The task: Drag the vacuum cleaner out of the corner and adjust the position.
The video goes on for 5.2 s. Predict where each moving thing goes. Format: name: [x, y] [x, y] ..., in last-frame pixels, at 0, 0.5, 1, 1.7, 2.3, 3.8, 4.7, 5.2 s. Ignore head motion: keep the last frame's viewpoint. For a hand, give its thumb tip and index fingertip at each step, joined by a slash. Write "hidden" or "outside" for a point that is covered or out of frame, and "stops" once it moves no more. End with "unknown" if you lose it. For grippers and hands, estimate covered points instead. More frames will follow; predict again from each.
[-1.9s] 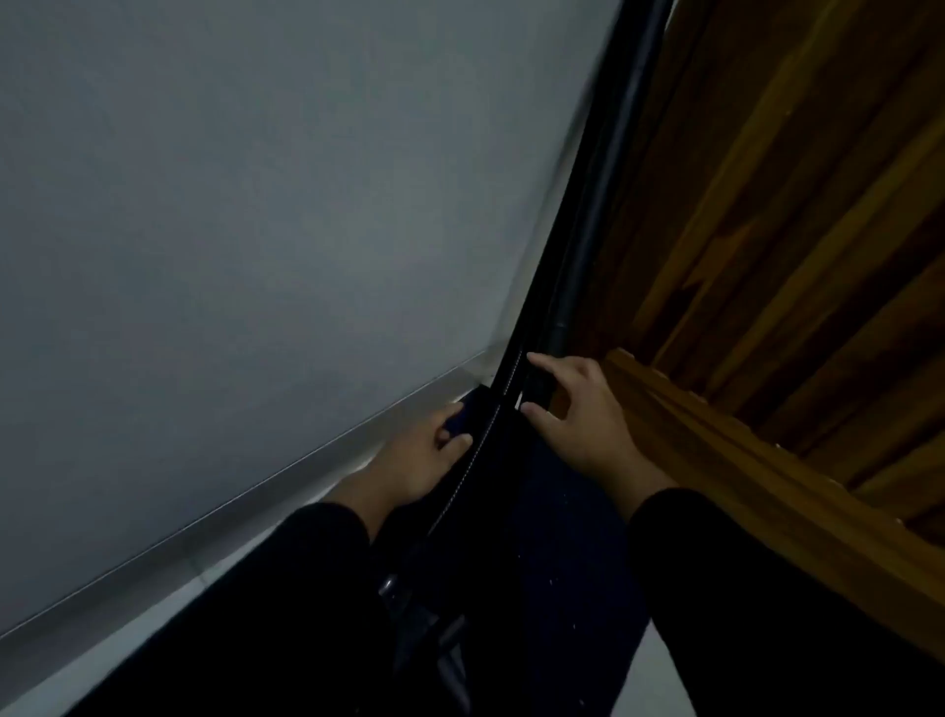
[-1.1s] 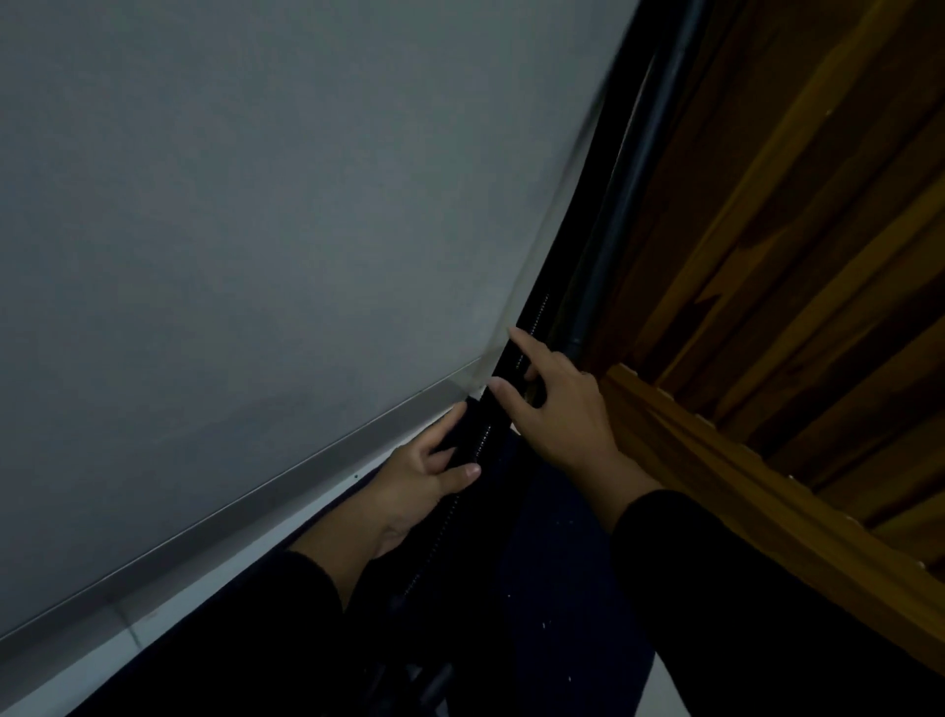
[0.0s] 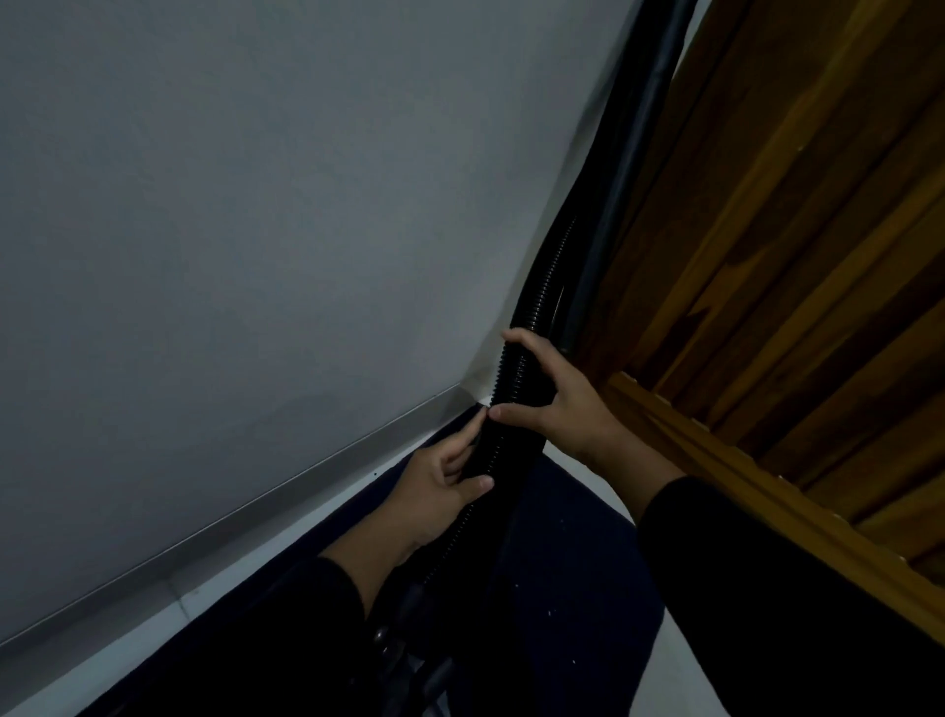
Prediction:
red canister vacuum cleaner: [396, 673] [396, 673] outside outside hidden hidden hidden hidden
black vacuum wand with nozzle and hose: [583, 281] [557, 317] [508, 345] [501, 366] hidden hidden hidden hidden
left hand: [490, 483]/[486, 405] [439, 543]/[446, 473] outside/[282, 702] outside unknown
right hand: [488, 415]/[496, 335] [464, 430]/[464, 348] [425, 453]/[420, 382] [425, 471]/[398, 409] outside unknown

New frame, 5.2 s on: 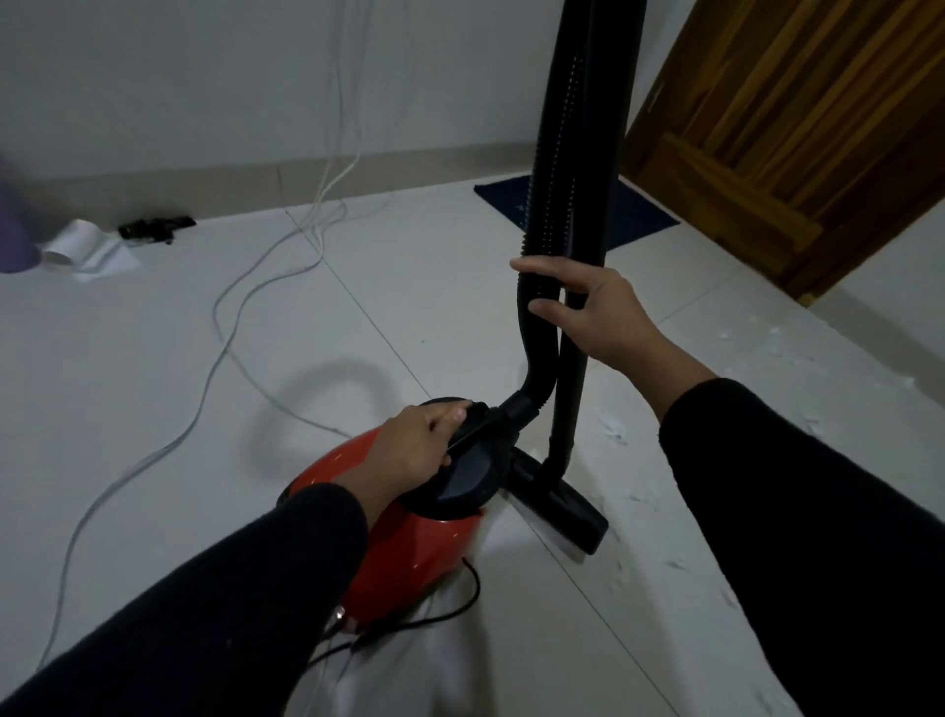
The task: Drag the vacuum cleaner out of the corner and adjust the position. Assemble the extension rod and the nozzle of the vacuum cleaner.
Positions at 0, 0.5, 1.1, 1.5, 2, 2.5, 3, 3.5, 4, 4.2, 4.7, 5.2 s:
red canister vacuum cleaner: [406, 514] [402, 520] [383, 493] stops
black vacuum wand with nozzle and hose: [591, 229] [520, 257] [517, 269] [500, 279] [464, 243] [437, 251] [464, 322] [452, 387] [424, 501] [417, 548] [468, 637] [536, 513]
left hand: [460, 404]/[473, 396] [452, 439]/[465, 417] [342, 538]/[405, 443] [351, 532]/[401, 438] [408, 347]/[463, 289] [415, 231]/[491, 214] [456, 357]/[470, 301] [473, 383]/[455, 334] [449, 529]/[413, 429] [489, 572]/[409, 471] outside/[486, 552] [579, 532]/[547, 462]
right hand: [532, 307]/[512, 262] [486, 323]/[457, 289] [479, 325]/[451, 288] [469, 342]/[438, 313] [470, 349]/[438, 326] [464, 345]/[458, 322] [497, 296]/[538, 304] [496, 364]/[547, 385] [464, 436]/[523, 496] [473, 481]/[527, 517] [485, 537]/[541, 548] [539, 461]/[586, 471]

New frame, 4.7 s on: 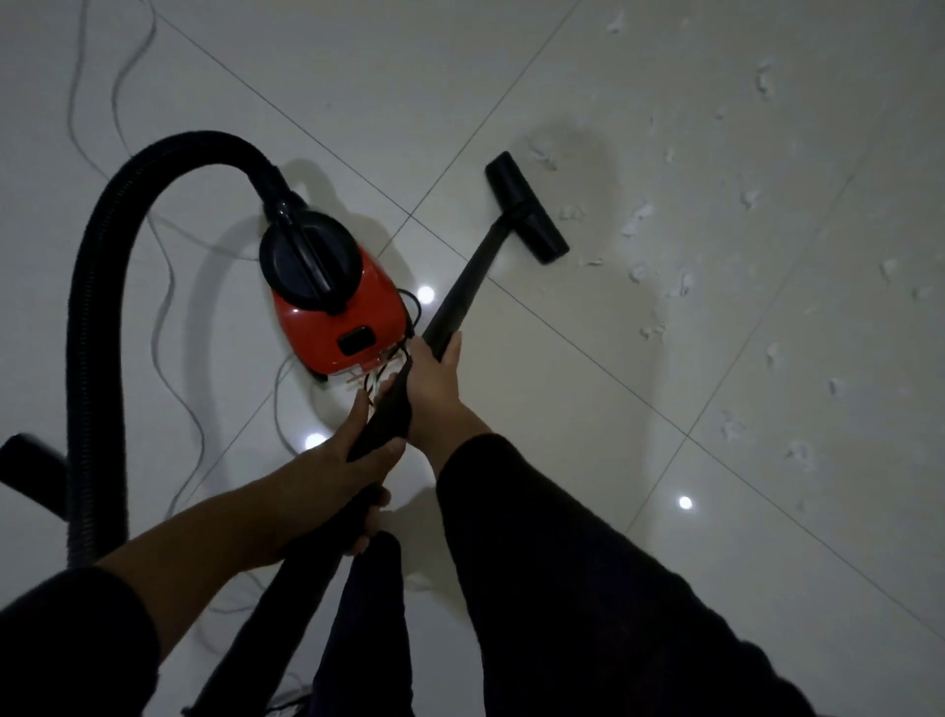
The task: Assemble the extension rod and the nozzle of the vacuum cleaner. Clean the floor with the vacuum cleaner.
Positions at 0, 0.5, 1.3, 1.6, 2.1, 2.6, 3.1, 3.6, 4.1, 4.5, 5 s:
black vacuum wand with nozzle and hose: [399, 402] [430, 323] [586, 175] [605, 141] [635, 3] outside outside outside outside outside outside
left hand: [411, 441]/[389, 374] [433, 355]/[422, 304] [631, 172]/[609, 134] [649, 131]/[622, 101] outside outside outside outside outside outside outside
right hand: [405, 342]/[450, 328] [437, 273]/[480, 260] [576, 131]/[585, 133] [594, 96]/[606, 100] outside outside outside outside outside outside outside

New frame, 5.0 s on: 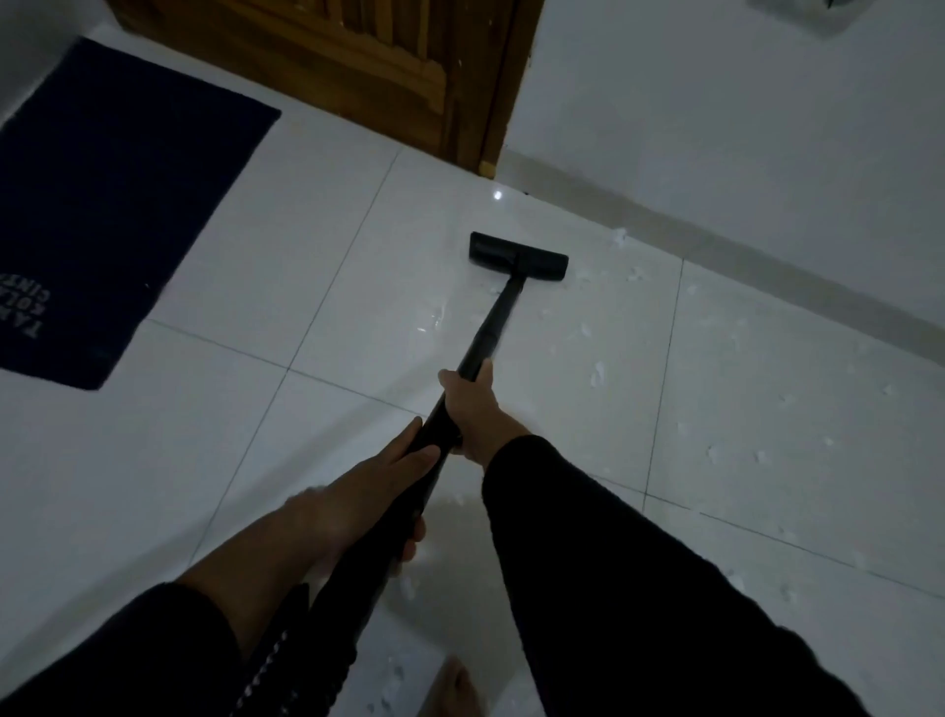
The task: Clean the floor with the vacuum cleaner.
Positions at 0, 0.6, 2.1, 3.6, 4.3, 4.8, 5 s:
black vacuum wand with nozzle and hose: [443, 421] [395, 547] outside outside outside outside outside
left hand: [442, 444]/[440, 412] [380, 601]/[379, 539] outside outside unknown
right hand: [442, 374]/[487, 353] [394, 480]/[447, 448] outside/[289, 697] outside outside outside outside

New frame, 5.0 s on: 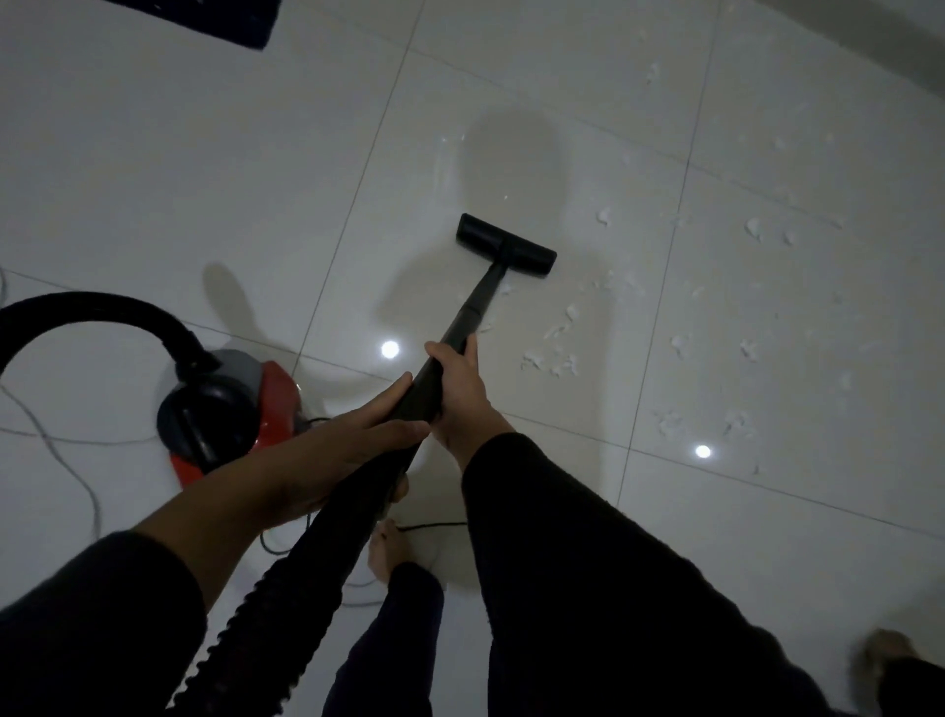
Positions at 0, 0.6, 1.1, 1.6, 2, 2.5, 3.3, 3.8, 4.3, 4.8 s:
black vacuum wand with nozzle and hose: [425, 392] [441, 501] [417, 553] [320, 683] outside outside [583, 618] [621, 542] [620, 433] [625, 330]
left hand: [436, 427]/[427, 364] [484, 611]/[445, 475] [452, 662]/[424, 529] outside/[329, 680] outside outside [624, 700]/[585, 619] [667, 600]/[621, 535] [662, 465]/[620, 419] [663, 344]/[635, 307]
right hand: [421, 349]/[461, 332] [428, 442]/[469, 410] [409, 487]/[452, 447] [326, 605]/[390, 552] [292, 699]/[364, 639] [410, 694]/[460, 642] [568, 558]/[589, 519] [608, 490]/[626, 460] [608, 389]/[623, 367] [612, 292]/[626, 281]

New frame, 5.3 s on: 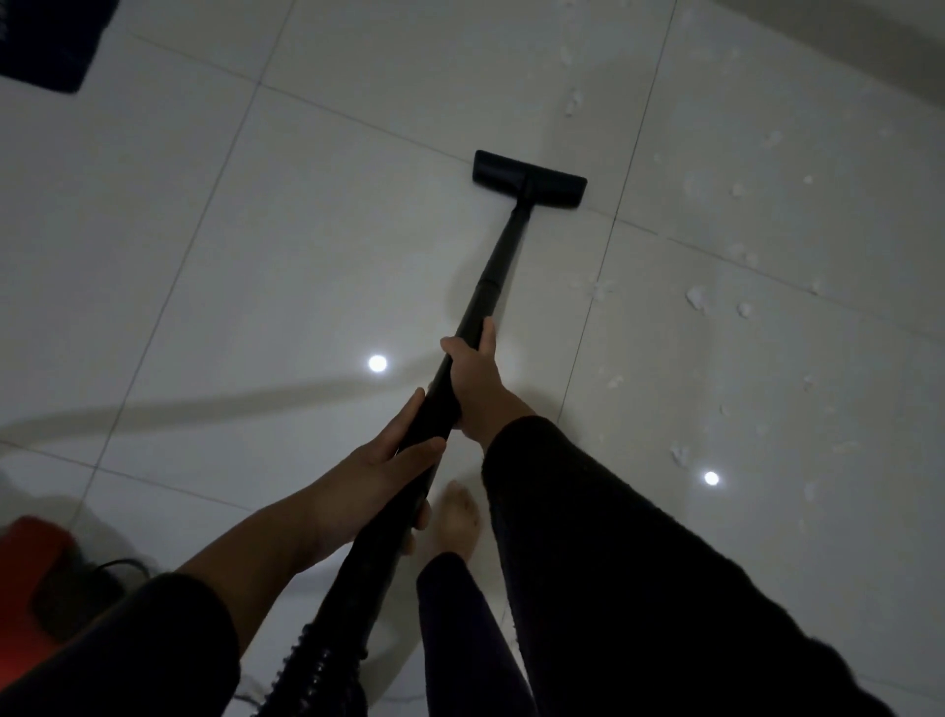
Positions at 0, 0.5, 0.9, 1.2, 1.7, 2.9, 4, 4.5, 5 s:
black vacuum wand with nozzle and hose: [442, 402] [463, 276] [456, 151] [472, 84] outside outside outside [600, 72] [597, 168]
left hand: [446, 438]/[433, 373] [475, 280]/[454, 240] [466, 128]/[449, 104] [476, 50]/[458, 37] outside outside outside [633, 19]/[603, 26] [635, 137]/[603, 124]
right hand: [443, 345]/[482, 318] [462, 229]/[500, 217] [457, 113]/[500, 119] [472, 52]/[512, 63] outside outside outside [599, 47]/[632, 60] [596, 138]/[630, 145]

